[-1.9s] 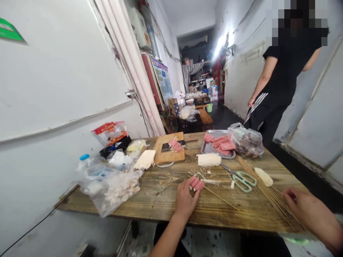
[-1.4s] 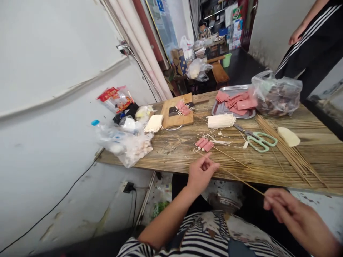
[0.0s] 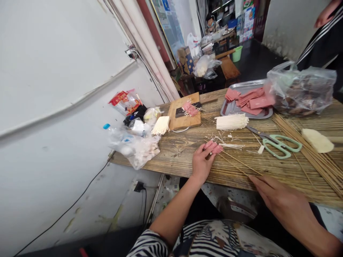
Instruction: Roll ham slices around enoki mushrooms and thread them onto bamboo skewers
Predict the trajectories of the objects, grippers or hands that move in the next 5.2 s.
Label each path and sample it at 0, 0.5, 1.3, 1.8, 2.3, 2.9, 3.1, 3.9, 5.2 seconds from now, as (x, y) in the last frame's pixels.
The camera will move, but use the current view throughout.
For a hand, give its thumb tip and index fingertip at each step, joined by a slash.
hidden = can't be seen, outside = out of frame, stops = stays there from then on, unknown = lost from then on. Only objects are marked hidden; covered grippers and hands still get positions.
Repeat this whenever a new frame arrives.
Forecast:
bamboo skewer: (235, 166) (235, 166) (235, 165) (234, 164) (232, 163) (231, 162) (230, 161) (229, 160) (227, 158)
right hand: (261, 187)/(251, 178) (261, 187)/(251, 177) (254, 183)/(248, 175) (252, 179)/(249, 173) (249, 177)/(245, 171) (247, 175)/(241, 168) (245, 174)/(241, 170) (242, 171)/(238, 170) (236, 166)/(233, 165)

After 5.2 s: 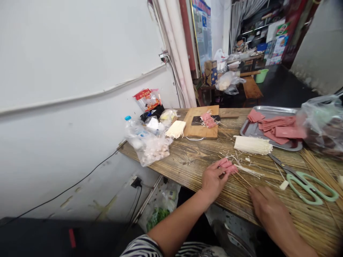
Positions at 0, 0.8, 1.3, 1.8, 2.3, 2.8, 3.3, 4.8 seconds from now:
skewer of ham and enoki rolls: (228, 167) (230, 166) (230, 166) (231, 166) (231, 166) (228, 165) (227, 165) (196, 121)
bamboo skewer: (241, 183) (239, 181) (238, 180) (236, 179) (235, 178) (238, 181) (245, 183) hidden
left hand: (230, 171)/(234, 169) (229, 170)/(235, 168) (228, 170)/(235, 167) (229, 170)/(234, 167) (229, 171)/(234, 167) (219, 165)/(219, 159) (196, 160)/(195, 153) (198, 162)/(198, 155)
right hand: (252, 196)/(247, 193) (248, 192)/(244, 190) (245, 187)/(242, 186) (241, 184)/(240, 188) (238, 180)/(236, 182) (243, 189)/(246, 179) (257, 193)/(257, 196) (223, 166)/(227, 173)

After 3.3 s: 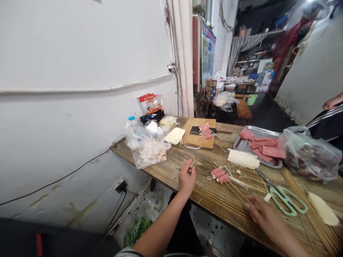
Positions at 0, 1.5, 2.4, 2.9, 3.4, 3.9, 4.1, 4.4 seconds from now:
skewer of ham and enoki rolls: (220, 176) (195, 131) stops
pink ham slice: hidden hidden hidden (272, 151) (235, 155) (213, 190) stops
right hand: (246, 203)/(246, 206) (221, 174)/(223, 181) (260, 153)/(263, 148) (272, 147)/(272, 153) (241, 145)/(237, 151) (234, 170)/(232, 172) (235, 158)/(236, 159) (230, 158)/(233, 160)

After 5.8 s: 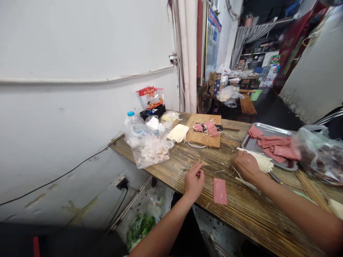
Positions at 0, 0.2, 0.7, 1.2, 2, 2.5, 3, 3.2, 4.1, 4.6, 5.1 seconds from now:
small bunch of enoki mushrooms: hidden hidden (251, 163) (253, 164) (255, 167) (274, 172) (286, 181) (282, 175) (289, 185) (280, 198) (260, 186)
left hand: (201, 171)/(205, 164) (201, 171)/(205, 165) (202, 171)/(205, 165) (202, 172)/(205, 165) (204, 172)/(209, 166) (270, 165)/(273, 158) (286, 175)/(287, 176) (292, 177)/(285, 174) (254, 169)/(249, 175) (242, 184)/(242, 185) (259, 179)/(257, 183)
right hand: (240, 159)/(239, 160) (239, 158)/(239, 161) (239, 158)/(240, 160) (240, 158)/(240, 160) (251, 154)/(250, 156) (280, 158)/(272, 158) (297, 169)/(287, 168) (294, 168)/(286, 168) (292, 179)/(296, 188) (271, 180)/(279, 187) (256, 180)/(258, 187)

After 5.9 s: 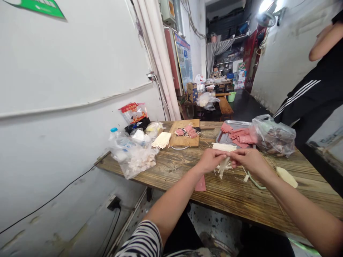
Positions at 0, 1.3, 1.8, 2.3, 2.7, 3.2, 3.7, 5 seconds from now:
small bunch of enoki mushrooms: (224, 165) (237, 149) (235, 152) (230, 156) (226, 156) (214, 166) (209, 164) (199, 178)
left hand: (227, 156)/(231, 154) (224, 162)/(225, 165) (226, 152)/(230, 146) (228, 160)/(226, 167) (219, 159)/(218, 164) (214, 164)/(215, 172) (208, 162)/(211, 160) (201, 178)/(204, 179)
right hand: (225, 154)/(229, 159) (247, 139)/(245, 142) unknown

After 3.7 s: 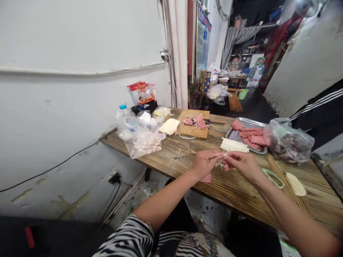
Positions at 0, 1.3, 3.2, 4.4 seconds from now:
pink ham slice: (207, 178) (207, 178) (206, 168) (207, 169)
small bunch of enoki mushrooms: (223, 158) (207, 170) hidden hidden
left hand: (222, 157)/(225, 155) (209, 171)/(211, 172) (208, 175)/(209, 177) (208, 175)/(209, 174)
right hand: (223, 158)/(222, 160) (207, 171)/(210, 173) (210, 177)/(208, 178) (207, 168)/(209, 173)

